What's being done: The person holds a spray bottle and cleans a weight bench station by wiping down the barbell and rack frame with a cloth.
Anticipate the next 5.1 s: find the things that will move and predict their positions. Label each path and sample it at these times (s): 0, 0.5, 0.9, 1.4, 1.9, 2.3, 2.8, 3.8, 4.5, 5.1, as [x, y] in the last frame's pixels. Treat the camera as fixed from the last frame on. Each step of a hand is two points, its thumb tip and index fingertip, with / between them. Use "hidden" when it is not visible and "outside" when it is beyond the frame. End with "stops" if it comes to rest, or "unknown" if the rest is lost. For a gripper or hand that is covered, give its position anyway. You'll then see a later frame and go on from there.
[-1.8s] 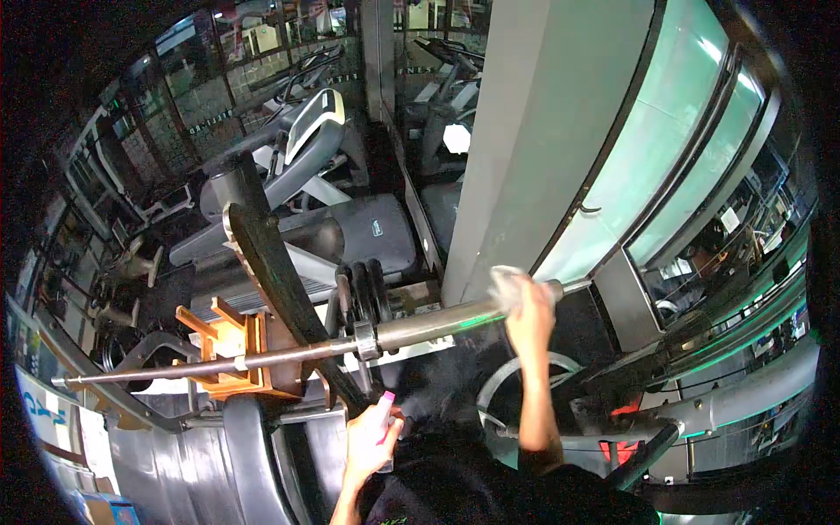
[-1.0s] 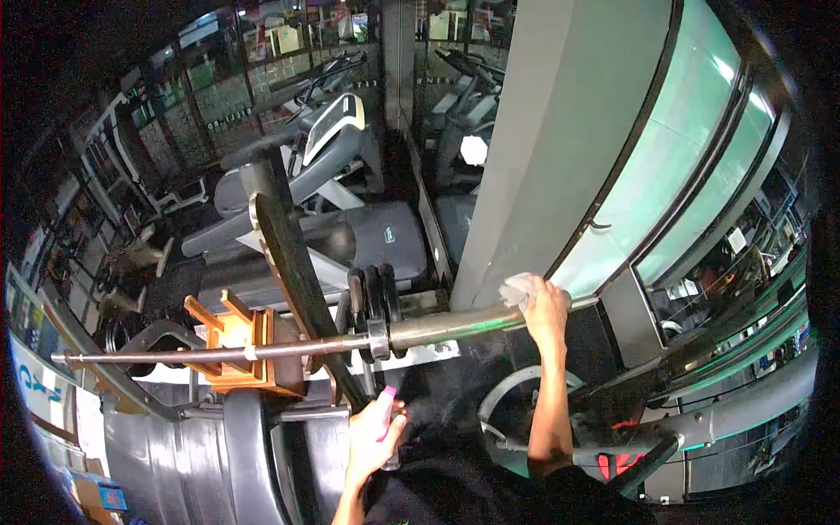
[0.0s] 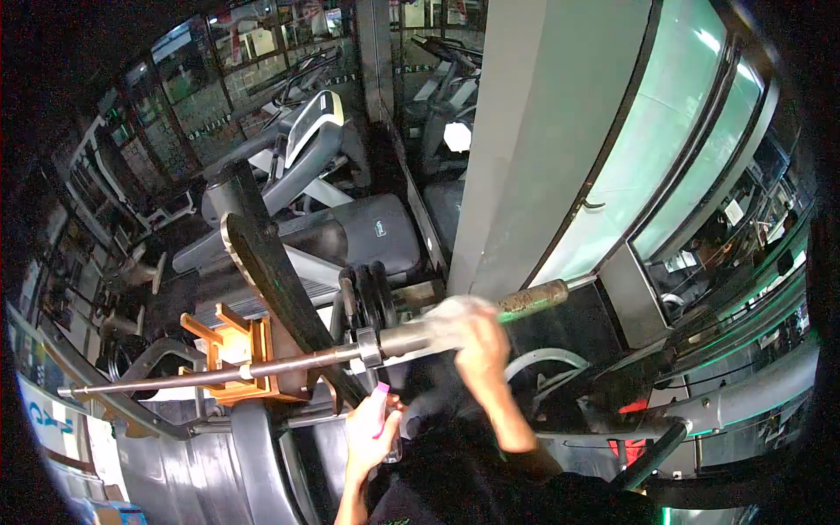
grey-white cleaning cloth: [455, 319] [406, 332] [413, 331] [461, 299] [525, 272] [525, 286] [485, 295] [513, 298] [420, 325] [521, 277]
left hand: [399, 410]/[392, 389] [409, 410]/[402, 391] [411, 412]/[406, 394] [411, 412]/[405, 398] [403, 416]/[398, 401] [411, 415]/[404, 400] [395, 409]/[385, 388] [389, 415]/[376, 394] [389, 402]/[378, 386] [388, 415]/[372, 393]
right hand: [471, 334]/[460, 316] [408, 359]/[393, 332] [427, 350]/[408, 330] [477, 316]/[463, 290] [524, 291]/[521, 265] [520, 298]/[529, 275] [492, 315]/[488, 289] [510, 310]/[519, 292] [437, 344]/[420, 325] [523, 289]/[527, 268]

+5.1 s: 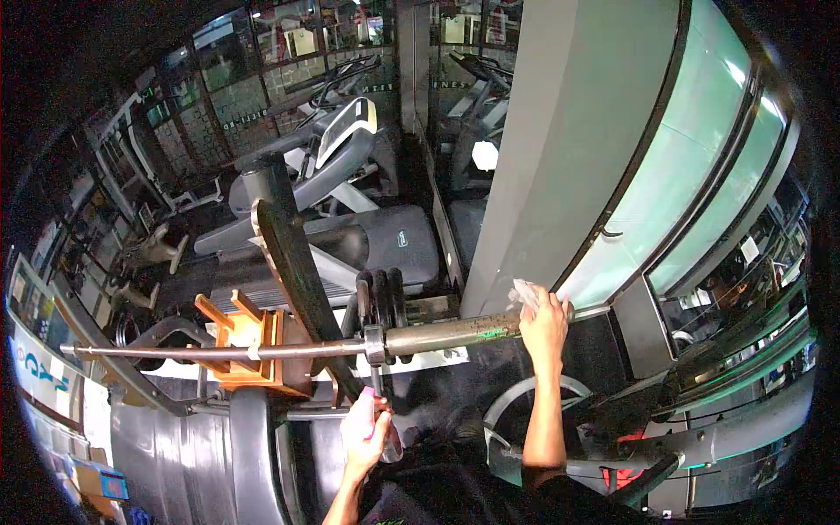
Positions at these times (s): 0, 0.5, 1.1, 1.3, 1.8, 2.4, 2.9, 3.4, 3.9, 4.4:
grey-white cleaning cloth: [530, 294] [526, 327] [551, 302] [528, 298] [523, 306] [437, 328] [543, 299] [518, 282] [523, 323] [399, 345]
clear spray bottle with pink top: [377, 421] [369, 415] [372, 402] [377, 401] [386, 407] [387, 404] [389, 403] [383, 405] [380, 407] [377, 411]
left hand: [385, 410]/[373, 387] [378, 405]/[364, 379] [384, 394]/[378, 378] [390, 393]/[385, 381] [399, 401]/[396, 388] [401, 396]/[397, 380] [403, 396]/[396, 379] [400, 399]/[393, 378] [396, 400]/[391, 385] [393, 402]/[388, 388]
right hand: [531, 306]/[536, 285] [523, 341]/[526, 320] [554, 321]/[554, 292] [527, 310]/[523, 286] [532, 330]/[523, 300] [456, 348]/[438, 328] [551, 318]/[547, 293] [527, 294]/[524, 273] [517, 329]/[523, 318] [421, 366]/[403, 349]

